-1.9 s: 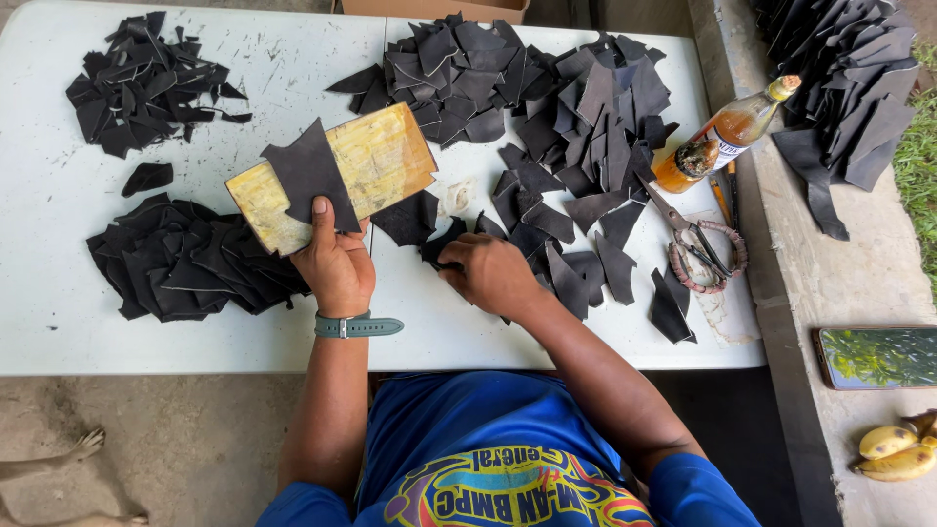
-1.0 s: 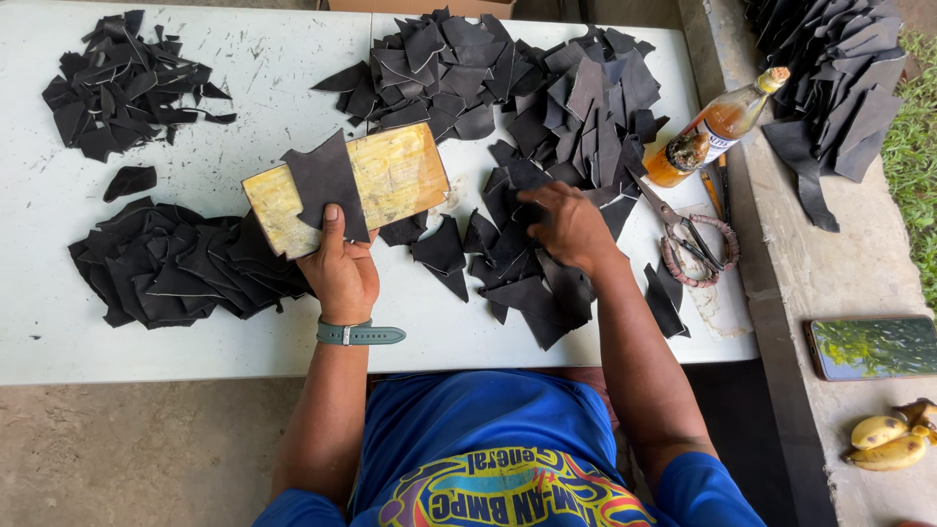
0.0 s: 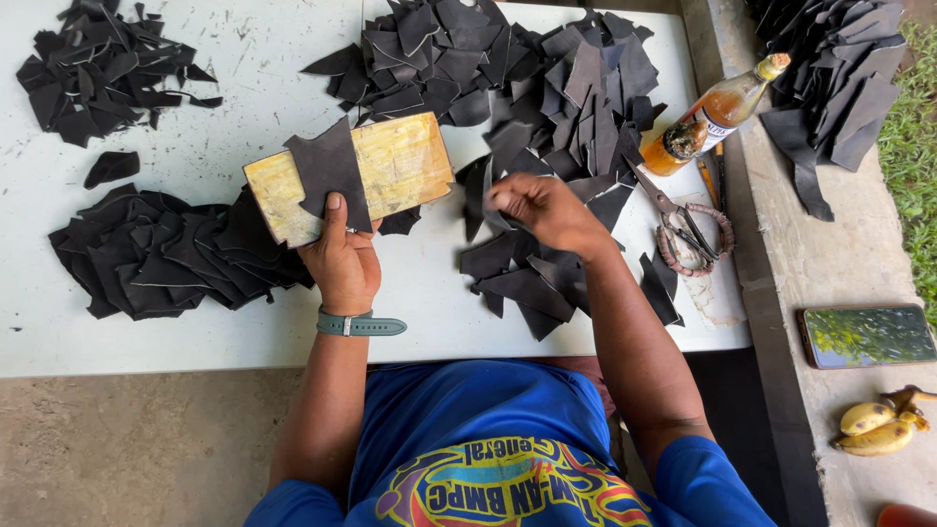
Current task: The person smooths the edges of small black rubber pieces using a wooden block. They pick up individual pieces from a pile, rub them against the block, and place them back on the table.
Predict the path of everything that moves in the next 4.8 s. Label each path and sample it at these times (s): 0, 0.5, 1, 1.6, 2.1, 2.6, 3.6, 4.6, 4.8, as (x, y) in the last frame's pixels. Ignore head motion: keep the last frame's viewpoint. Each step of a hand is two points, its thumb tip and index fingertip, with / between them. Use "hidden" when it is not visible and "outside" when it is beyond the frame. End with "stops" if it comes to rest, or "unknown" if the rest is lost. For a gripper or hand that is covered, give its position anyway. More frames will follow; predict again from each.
yellowish wooden block: (348, 179) (354, 184) (399, 179) (444, 194) (453, 199) (455, 199) (460, 197) (477, 208) (480, 203)
black rubber piece with pointed corners: (329, 174) (335, 179) (376, 176) (427, 188) (434, 192) (438, 194) (443, 195) (456, 204) (461, 199)
notched black rubber piece: (489, 258) (489, 258) (485, 271) (526, 215) (533, 223) (504, 207) (501, 207) (505, 223) (507, 219)
left hand: (337, 200)/(300, 182) (340, 203)/(310, 183) (378, 201)/(362, 179) (429, 205)/(415, 188) (432, 212)/(419, 191) (438, 218)/(420, 197) (445, 216)/(424, 193) (453, 220)/(437, 196) (453, 215)/(438, 192)
right hand: (496, 204)/(488, 199) (561, 290)/(549, 253) (501, 280)/(489, 262) (549, 214)/(545, 211) (549, 215)/(560, 207) (515, 220)/(516, 194) (500, 228)/(520, 202) (544, 222)/(546, 202) (545, 224)/(548, 199)

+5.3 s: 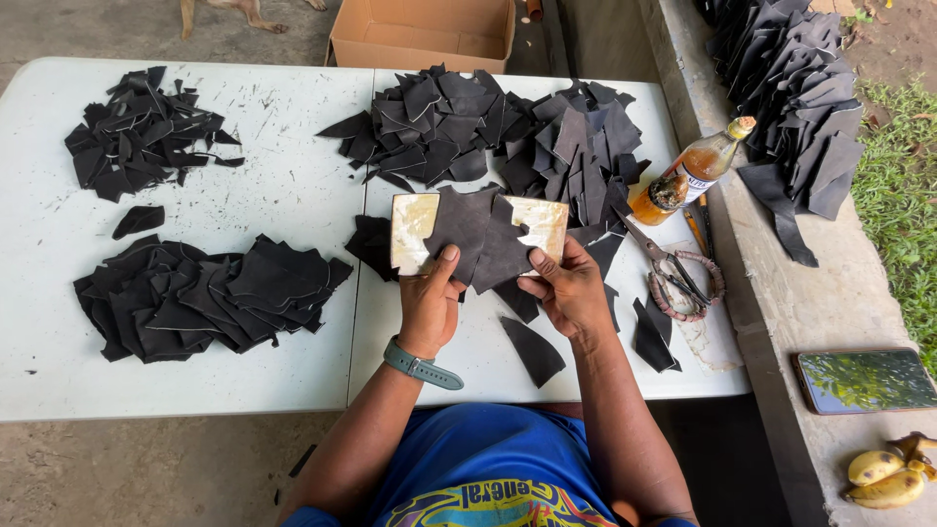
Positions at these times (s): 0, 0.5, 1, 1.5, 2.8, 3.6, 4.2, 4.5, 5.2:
yellowish wooden block: (479, 234) (478, 238) (468, 235) (468, 239) (468, 241) (424, 226) (372, 211) (388, 217) (390, 227)
black rubber piece with pointed corners: (461, 231) (459, 235) (450, 231) (453, 235) (452, 238) (408, 226) (357, 210) (370, 220) (374, 228)
notched black rubber piece: (501, 244) (505, 246) (498, 241) (500, 245) (500, 249) (605, 147) hidden hidden hidden
tapered black rubber piece: hidden hidden hidden hidden hidden (527, 258) (527, 258) (517, 245) (494, 219)
left hand: (453, 253)/(450, 238) (453, 262)/(447, 245) (444, 258)/(439, 239) (451, 265)/(445, 251) (446, 262)/(444, 247) (406, 252)/(394, 231) (359, 239)/(344, 216) (369, 245)/(366, 229) (376, 252)/(365, 238)
right hand: (537, 250)/(534, 237) (582, 238)/(540, 238) (542, 257)/(537, 253) (517, 258)/(520, 254) (519, 264)/(517, 248) (617, 167)/(622, 168) (439, 330)/(437, 284) (481, 254)/(480, 233) (532, 211)/(537, 210)

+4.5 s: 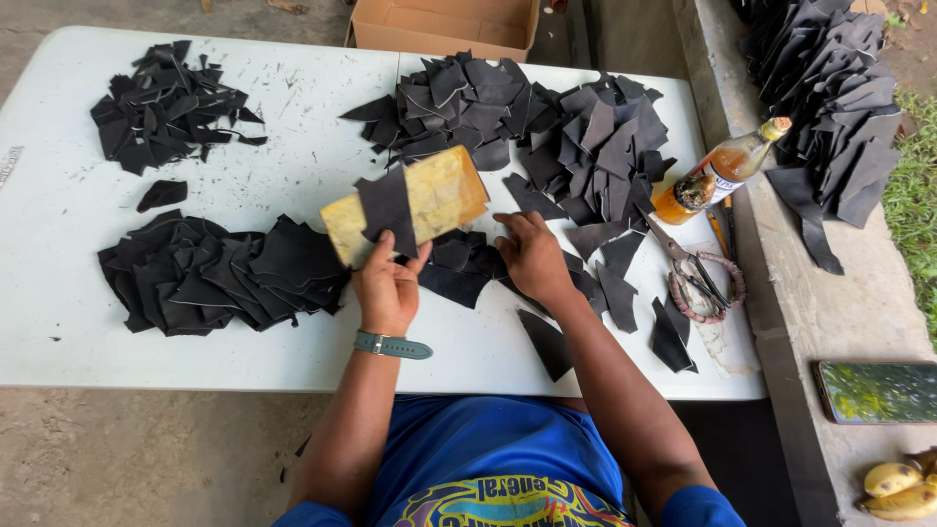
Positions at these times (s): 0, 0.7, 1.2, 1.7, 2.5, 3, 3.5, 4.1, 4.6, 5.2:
yellowish wooden block: (406, 206) (406, 217) (389, 202) (399, 201) (451, 228) (453, 227) (466, 226) (513, 216) (517, 210) (526, 213)
black rubber piece with pointed corners: (387, 209) (390, 217) (369, 207) (382, 199) (436, 230) (438, 227) (449, 223) (498, 210) (503, 207) (513, 208)
tapered black rubber piece: (537, 242) (516, 214) (562, 218) (562, 252) (562, 252) (562, 252) (562, 252) hidden hidden hidden
long black rubber piece: hidden hidden hidden hidden (485, 280) (489, 291) (519, 303) (514, 327) (543, 256) (580, 227)
left hand: (385, 234)/(382, 218) (391, 242)/(380, 227) (370, 235)/(373, 220) (389, 234)/(370, 210) (435, 255)/(422, 248) (440, 250)/(425, 238) (446, 244)/(434, 232) (490, 231)/(483, 221) (494, 232)/(488, 213) (503, 236)/(498, 220)
right hand: (497, 249)/(497, 227) (552, 207)/(558, 207) (599, 212)/(603, 213) (519, 272)/(514, 259) (499, 290)/(512, 282) (494, 298)/(486, 277) (524, 300)/(525, 286) (518, 325)/(507, 308) (561, 242)/(565, 207) (590, 228)/(588, 211)

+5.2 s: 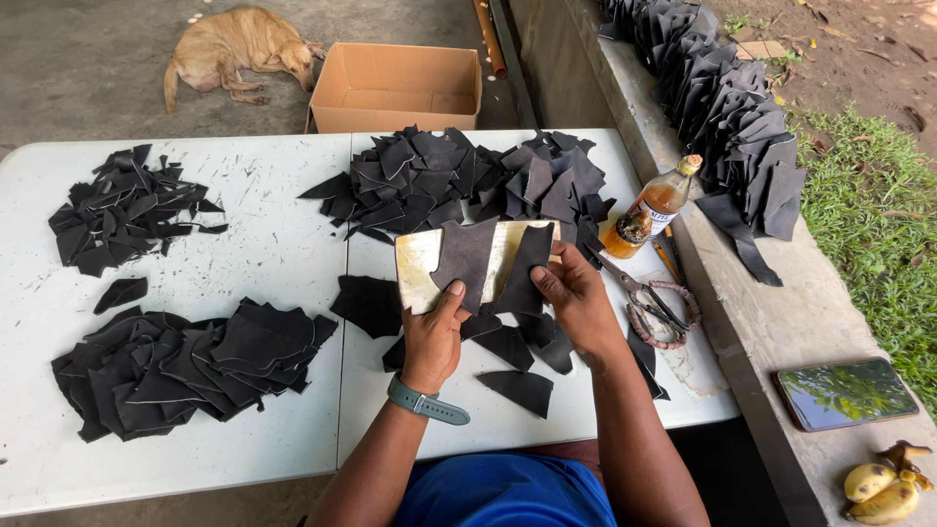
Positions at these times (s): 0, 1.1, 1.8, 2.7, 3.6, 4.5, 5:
yellowish wooden block: (477, 263) (466, 275) (467, 277) (474, 278) (476, 284) (450, 307) (466, 319)
black rubber piece with pointed corners: (464, 261) (459, 273) (461, 274) (461, 276) (462, 282) (451, 303) (474, 290)
long black rubber piece: (526, 271) (500, 279) (503, 277) (498, 279) (498, 285) (490, 298) (519, 284)
left hand: (458, 288)/(452, 274) (455, 299)/(442, 274) (455, 301)/(443, 282) (454, 304)/(442, 282) (452, 300)/(451, 282) (457, 343)/(450, 331) (476, 321)/(481, 295)
right hand: (535, 271)/(531, 255) (510, 279)/(516, 245) (512, 277)/(519, 246) (544, 275)/(538, 259) (515, 299)/(522, 287) (478, 326)/(490, 302) (501, 322)/(509, 286)

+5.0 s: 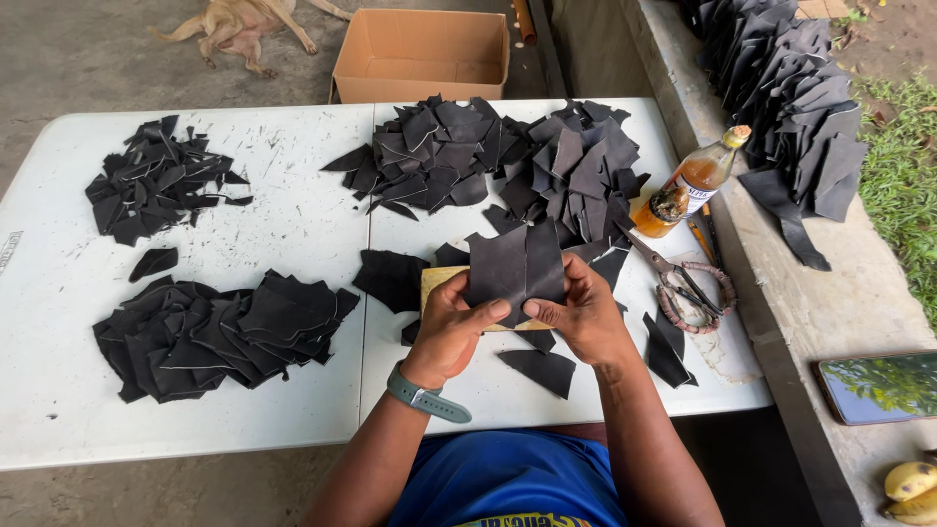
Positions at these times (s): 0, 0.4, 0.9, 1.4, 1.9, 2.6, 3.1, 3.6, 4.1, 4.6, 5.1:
black rubber piece with pointed corners: (498, 271) (506, 269) (507, 269) (513, 266) (509, 265) (504, 264) (511, 268) (499, 293) (500, 290) (502, 291) (499, 310)
long black rubber piece: (545, 265) (564, 288) (555, 270) (562, 267) (558, 270) (554, 268) (558, 273) (542, 285) (548, 281) (547, 284) (541, 297)
left hand: (499, 302)/(505, 276) (519, 289)/(518, 259) (525, 288)/(517, 269) (521, 304)/(522, 257) (520, 310)/(517, 254) (522, 308)/(512, 264) (521, 298)/(524, 267) (514, 298)/(518, 277) (513, 288)/(516, 268) (520, 293)/(521, 272) (516, 298)/(524, 273)
right hand: (525, 304)/(534, 267) (560, 296)/(569, 292) (539, 291)/(553, 278) (556, 301)/(548, 277) (545, 313)/(545, 276) (536, 310)/(544, 279) (547, 299)/(541, 284) (525, 320)/(519, 296) (544, 294)/(544, 284) (538, 296)/(545, 294) (541, 296)/(547, 283)

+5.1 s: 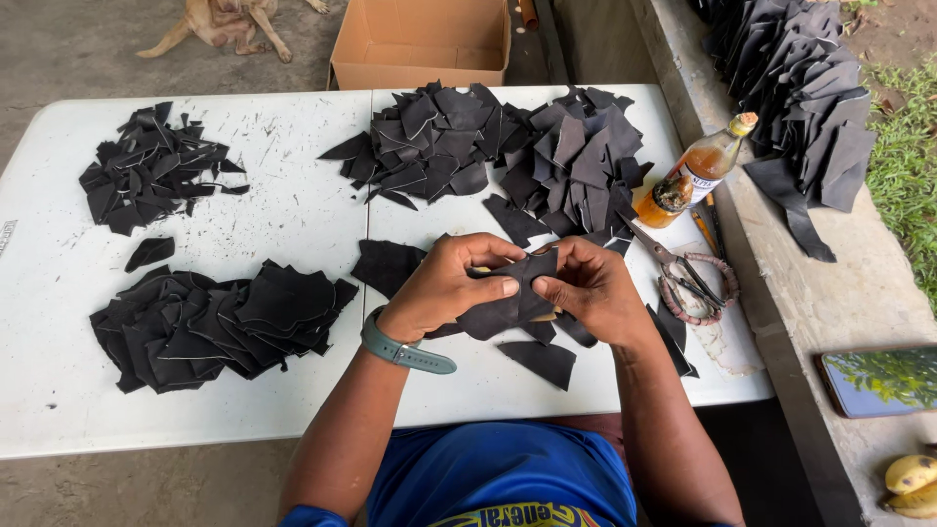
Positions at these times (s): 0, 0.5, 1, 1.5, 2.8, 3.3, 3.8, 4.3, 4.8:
black rubber piece with pointed corners: (495, 299) (498, 299) (500, 301) (502, 298) (512, 299) (510, 325) (515, 307) (509, 271) (508, 254)
long black rubber piece: (537, 285) (544, 292) (547, 297) (545, 289) (540, 289) (535, 309) (551, 297) (552, 266) (553, 255)
left hand: (511, 287)/(520, 262) (514, 269)/(521, 253) (515, 267)/(520, 251) (519, 267)/(521, 251) (517, 272)/(519, 267) (525, 275)/(531, 268) (529, 290)/(524, 269) (529, 284)/(530, 256) (510, 286)/(517, 255)
right hand: (538, 285)/(544, 272) (537, 272)/(549, 267) (538, 271)/(553, 262) (538, 271)/(558, 268) (540, 274)/(540, 271) (534, 273)/(541, 269) (547, 278)/(547, 276) (547, 255)/(550, 252) (560, 254)/(554, 252)

